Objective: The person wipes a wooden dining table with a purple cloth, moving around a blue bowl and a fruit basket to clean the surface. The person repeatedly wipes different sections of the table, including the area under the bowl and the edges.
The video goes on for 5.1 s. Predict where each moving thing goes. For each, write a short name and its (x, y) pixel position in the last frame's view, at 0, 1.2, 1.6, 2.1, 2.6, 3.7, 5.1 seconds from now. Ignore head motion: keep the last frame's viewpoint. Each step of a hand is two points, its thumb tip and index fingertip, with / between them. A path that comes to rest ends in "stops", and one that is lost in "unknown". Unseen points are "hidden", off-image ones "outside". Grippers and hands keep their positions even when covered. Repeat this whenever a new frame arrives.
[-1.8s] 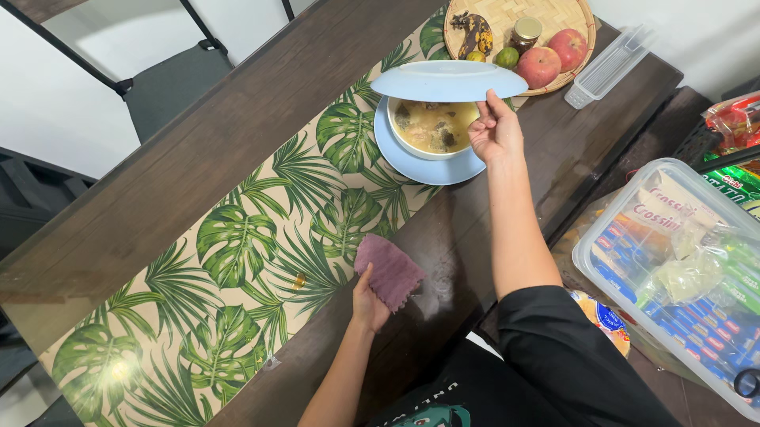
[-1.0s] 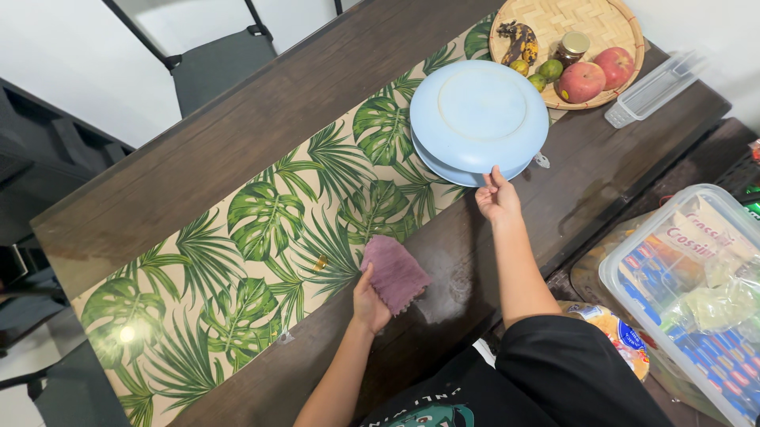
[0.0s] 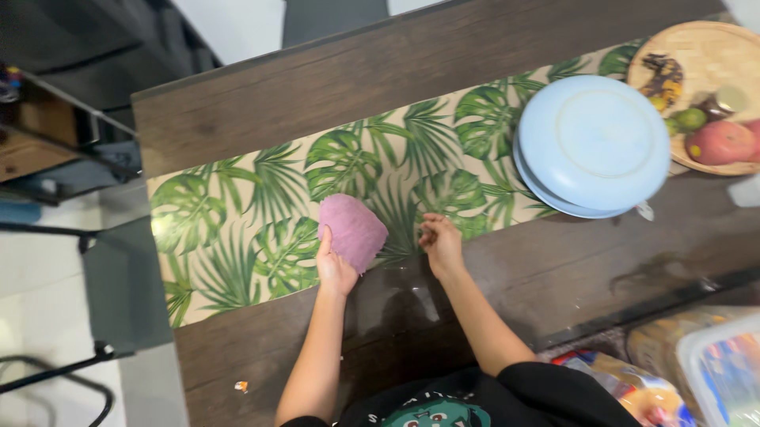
purple cloth: (353, 231) (227, 214) (268, 255) (191, 144) (231, 232) (227, 184) (262, 205)
left hand: (325, 228)/(347, 218) (233, 223)/(223, 205) (276, 269)/(282, 251) (185, 150)/(204, 147) (245, 251)/(252, 230) (209, 167)/(232, 170) (263, 231)/(284, 209)
right hand: (430, 223)/(428, 216) (348, 279)/(346, 273) (306, 289)/(311, 283) (258, 328)/(275, 311) (266, 318)/(277, 302) (260, 297)/(264, 287) (253, 283)/(260, 275)

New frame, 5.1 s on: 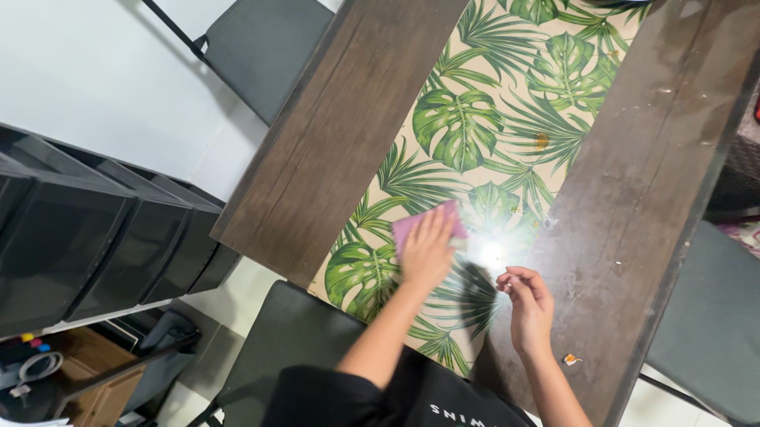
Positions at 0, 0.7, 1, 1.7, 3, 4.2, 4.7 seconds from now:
purple cloth: (427, 228) (448, 174) (386, 150) (505, 237) (486, 227) (407, 221) (459, 311)
left hand: (453, 245)/(450, 211) (477, 181)/(471, 155) (407, 147)/(395, 133) (489, 225)/(501, 221) (463, 240)/(493, 225) (404, 235)/(408, 219) (468, 330)/(468, 310)
right hand: (515, 280)/(510, 270) (526, 301)/(520, 290) (559, 327)/(552, 315) (642, 383)/(634, 370) (575, 351)/(569, 339) (617, 401)/(609, 388) (550, 360)/(555, 348)

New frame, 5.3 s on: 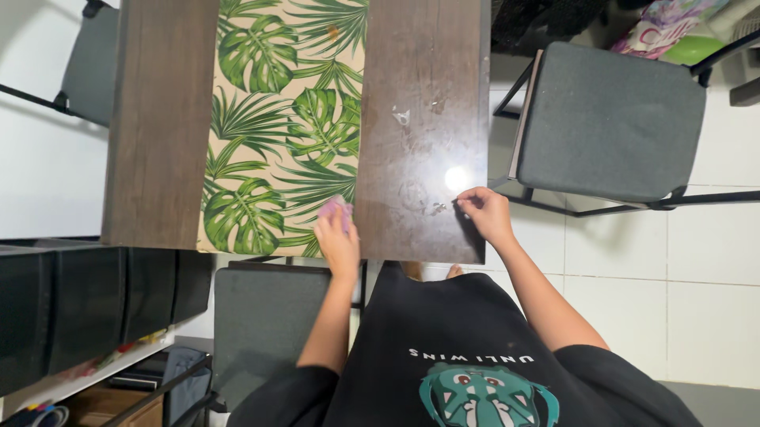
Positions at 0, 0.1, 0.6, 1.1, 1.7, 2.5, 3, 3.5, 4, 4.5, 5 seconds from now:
purple cloth: (336, 212) (374, 219) (347, 208) (432, 184) (321, 175) (350, 216) (425, 173) (426, 233) (409, 156) (434, 89) (375, 172)
left hand: (351, 225)/(340, 208) (387, 225)/(383, 211) (366, 217)/(351, 198) (446, 196)/(431, 171) (335, 184)/(314, 169) (363, 221)/(345, 208) (448, 184)/(426, 161) (447, 240)/(425, 224) (429, 172)/(415, 144) (445, 97)/(437, 79) (395, 171)/(378, 160)
right hand: (460, 203)/(461, 199) (466, 197)/(465, 193) (494, 176)/(487, 166) (483, 159)/(482, 156) (421, 140)/(418, 139) (452, 127)/(451, 123) (452, 127)/(447, 126) (491, 76)/(494, 71) (494, 78)/(486, 76) (486, 63)/(491, 71) (466, 13)/(483, 32)

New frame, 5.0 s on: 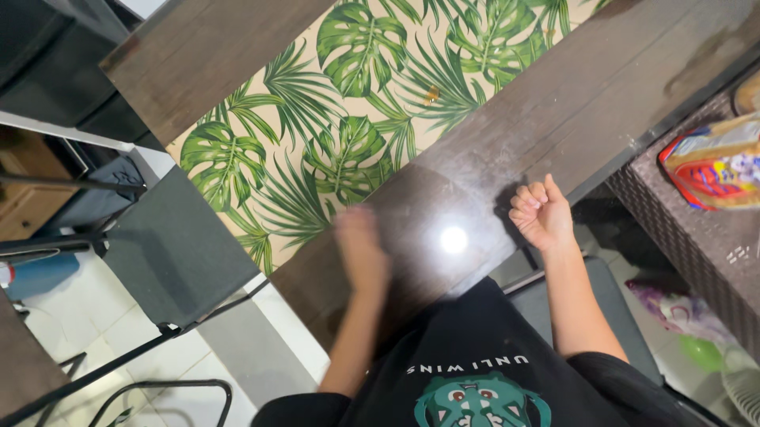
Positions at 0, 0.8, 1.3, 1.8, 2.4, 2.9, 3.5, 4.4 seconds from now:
purple cloth: (353, 218) (372, 95) (308, 106) (286, 85) outside outside outside outside
left hand: (369, 234)/(364, 212) (358, 88)/(354, 75) (267, 95)/(271, 82) (317, 93)/(285, 68) outside outside outside outside
right hand: (549, 172)/(546, 201) (522, 105)/(514, 105) (482, 80)/(474, 78) (490, 73)/(482, 70) (516, 37)/(510, 37) outside outside outside

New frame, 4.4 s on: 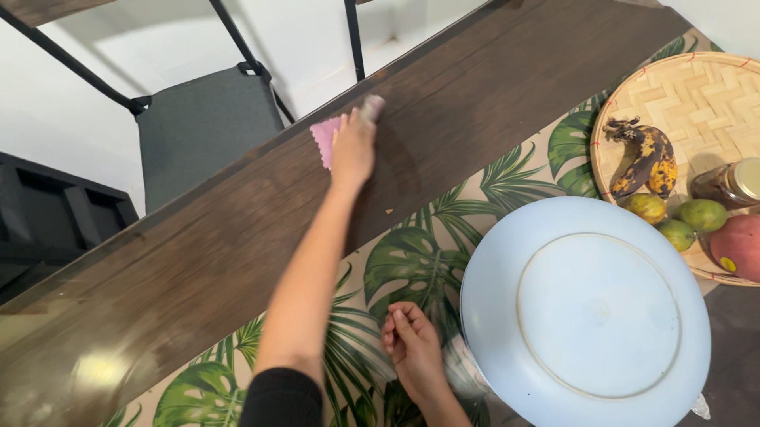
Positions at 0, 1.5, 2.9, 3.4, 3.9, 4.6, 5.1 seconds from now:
purple cloth: (344, 130) (347, 405) (432, 373) outside outside outside outside
left hand: (372, 120)/(359, 104) outside/(373, 391) (445, 405)/(443, 365) outside outside/(445, 420) outside outside
right hand: (400, 311)/(392, 310) (418, 374)/(416, 374) outside outside outside outside outside

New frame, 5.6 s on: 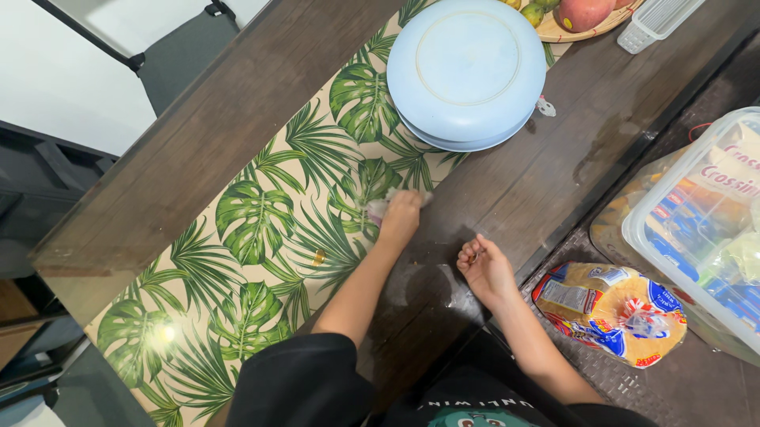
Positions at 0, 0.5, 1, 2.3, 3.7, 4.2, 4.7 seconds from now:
purple cloth: (392, 204) (369, 204) (375, 205) (366, 198) (370, 193) (379, 187) (415, 196)
left hand: (415, 207)/(420, 197) (399, 196)/(403, 189) (402, 207)/(408, 198) (401, 201)/(407, 191) (404, 207)/(415, 198) (406, 164)/(414, 142) (415, 180)/(433, 166)
right hand: (480, 235)/(479, 249) (479, 236)/(478, 250) (473, 234)/(474, 249) (473, 236)/(473, 250) (472, 238)/(471, 252) (491, 250)/(490, 264) (494, 245)/(492, 259)

